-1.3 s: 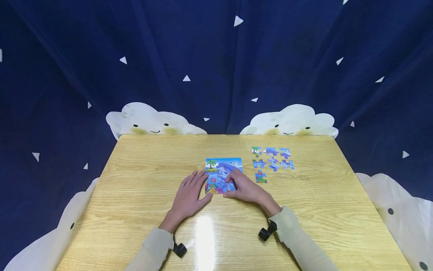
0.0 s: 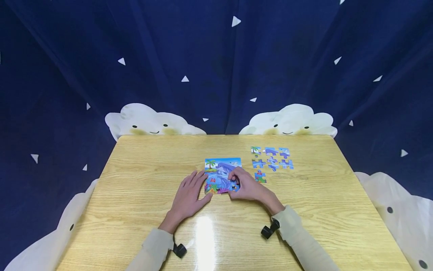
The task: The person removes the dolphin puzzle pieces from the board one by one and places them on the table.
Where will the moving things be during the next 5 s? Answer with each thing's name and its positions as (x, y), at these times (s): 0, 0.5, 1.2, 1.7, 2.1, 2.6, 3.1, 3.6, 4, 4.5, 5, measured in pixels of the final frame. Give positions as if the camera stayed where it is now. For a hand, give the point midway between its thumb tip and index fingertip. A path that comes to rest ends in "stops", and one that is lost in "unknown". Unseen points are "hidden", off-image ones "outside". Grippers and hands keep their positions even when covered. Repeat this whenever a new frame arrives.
blue and pink edge puzzle piece: (228, 187) (233, 189) (234, 189) (235, 190) (243, 187) (264, 180) (275, 178) stops
right hand: (232, 187) (237, 189) (235, 189) (237, 191) (247, 188) (267, 182) (279, 180) (280, 180) (280, 180) (280, 179) (269, 178)

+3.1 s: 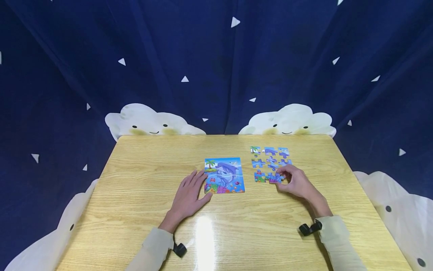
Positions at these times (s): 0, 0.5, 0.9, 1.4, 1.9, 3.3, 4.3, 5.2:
right hand: (278, 179) (279, 180) (280, 179) (279, 179) (268, 178) (234, 186) (234, 187) (233, 190)

